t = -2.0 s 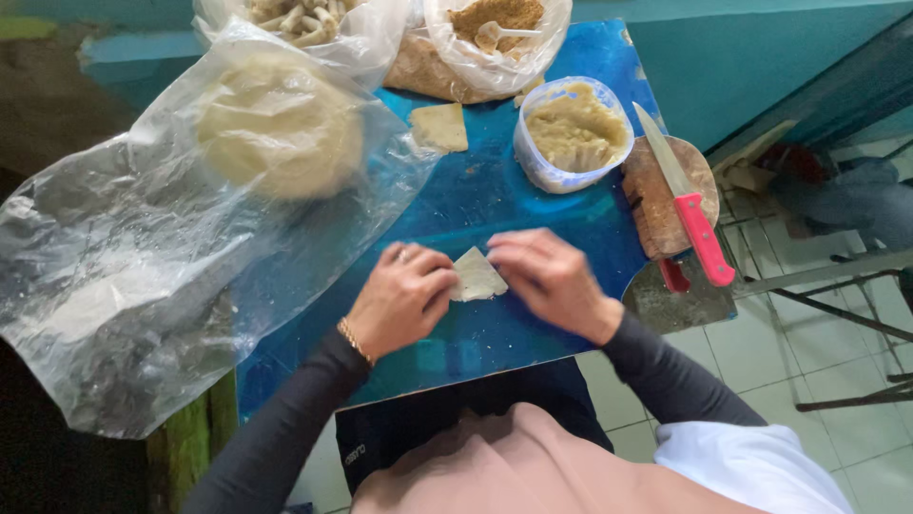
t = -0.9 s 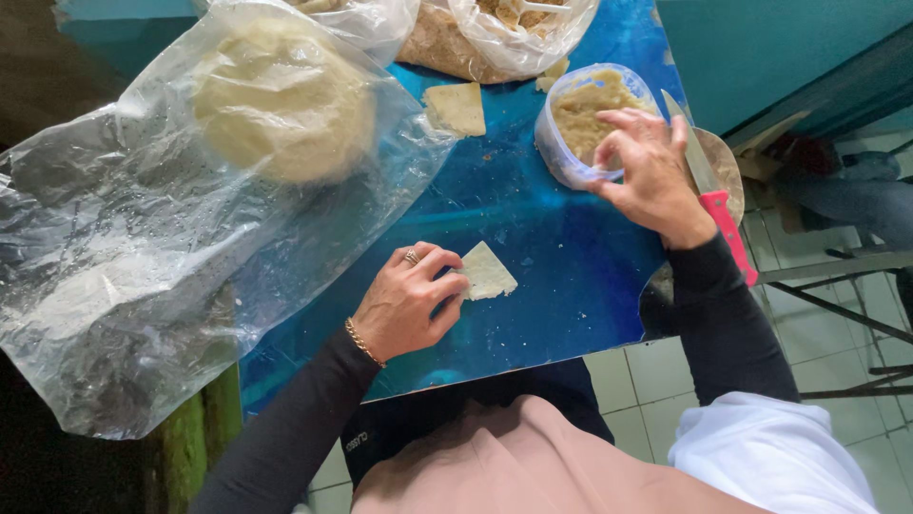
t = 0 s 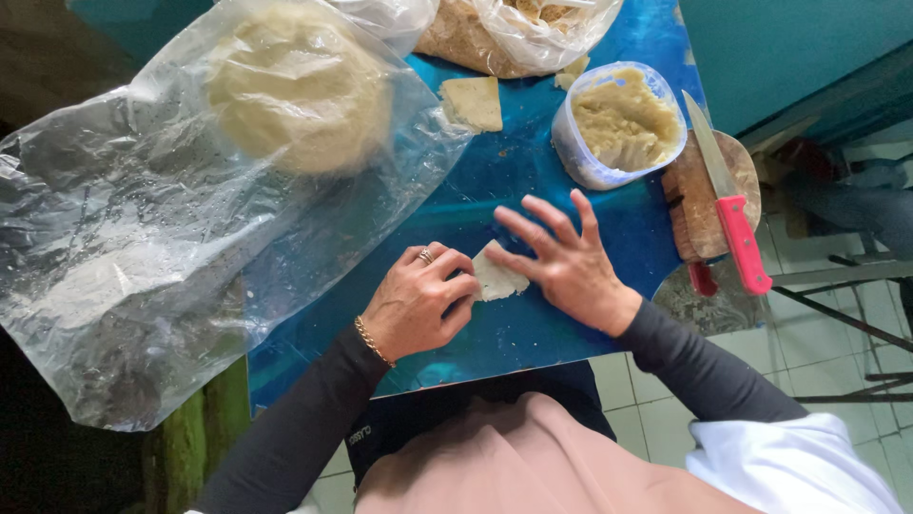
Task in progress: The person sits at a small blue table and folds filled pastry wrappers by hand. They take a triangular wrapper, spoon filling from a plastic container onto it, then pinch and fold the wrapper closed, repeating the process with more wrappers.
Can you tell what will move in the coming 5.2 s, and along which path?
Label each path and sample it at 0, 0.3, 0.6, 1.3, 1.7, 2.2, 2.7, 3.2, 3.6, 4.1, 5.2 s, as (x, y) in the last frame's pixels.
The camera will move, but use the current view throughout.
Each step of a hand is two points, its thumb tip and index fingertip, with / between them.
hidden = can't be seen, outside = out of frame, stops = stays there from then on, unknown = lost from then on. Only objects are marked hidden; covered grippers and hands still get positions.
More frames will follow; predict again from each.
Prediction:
small white plastic spoon: outside outside outside (542, 2) outside outside (522, 253) (518, 274) (522, 260) outside hidden
left hand: (468, 302)/(470, 295) (466, 302)/(470, 296) (465, 303)/(468, 295) (461, 300)/(466, 289) (463, 298)/(464, 291) (455, 275)/(459, 265) (461, 261)/(466, 247) (475, 295)/(494, 271) (466, 295)/(474, 278) (460, 288)/(450, 273) (477, 303)/(478, 286)
right hand: (530, 254)/(487, 248) (566, 200)/(535, 183) (621, 210)/(624, 182) outside outside outside/(574, 4) (552, 241)/(540, 242) (540, 270)/(533, 265) (548, 254)/(539, 251) outside (504, 303)/(507, 277)

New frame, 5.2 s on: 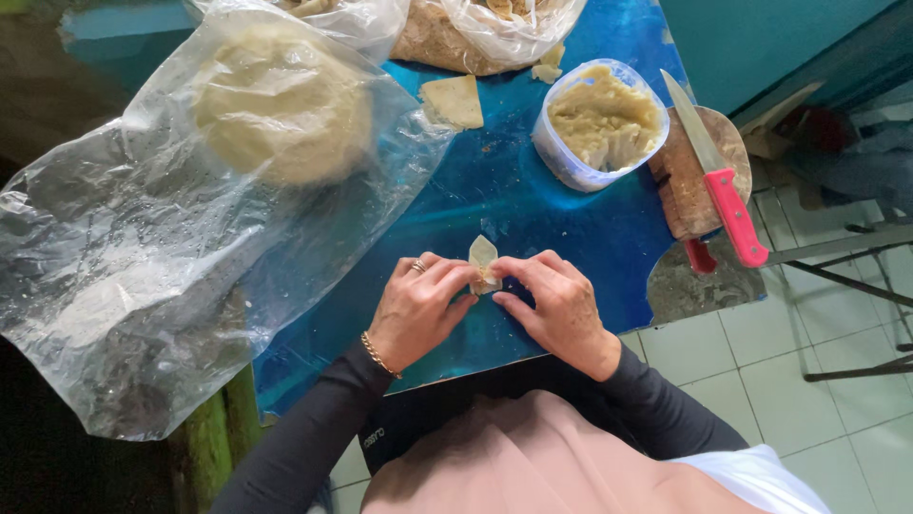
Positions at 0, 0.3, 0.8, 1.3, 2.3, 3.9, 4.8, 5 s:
pale pastry wrapper: (484, 267) (481, 260) (484, 258) (478, 252) (477, 247) hidden hidden hidden
left hand: (472, 298)/(471, 280) (474, 286)/(476, 275) (473, 264)/(465, 262) (476, 272)/(474, 267) (471, 251)/(465, 249) (428, 189)/(440, 207) (459, 128)/(457, 103) (455, 127)/(454, 95)
right hand: (498, 295)/(498, 269) (490, 293)/(488, 268) (492, 270)/(492, 262) (484, 264)/(491, 257) (484, 262)/(486, 254) outside (451, 92)/(456, 83) (452, 87)/(453, 77)

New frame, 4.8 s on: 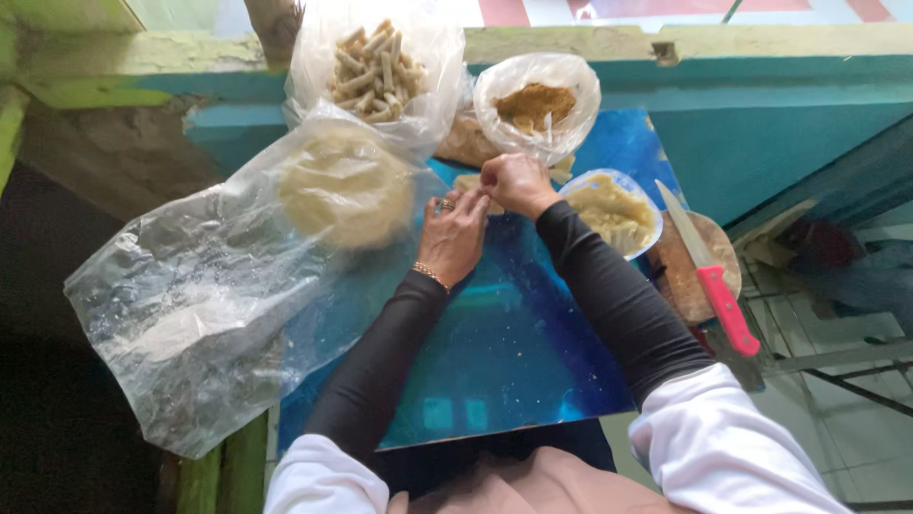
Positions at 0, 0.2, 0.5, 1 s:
pale pastry wrapper: (476, 190) (479, 191) (480, 184) (497, 280)
right hand: (479, 188)/(484, 181) (480, 184)/(482, 176) (483, 163)/(487, 161) (527, 290)/(520, 285)

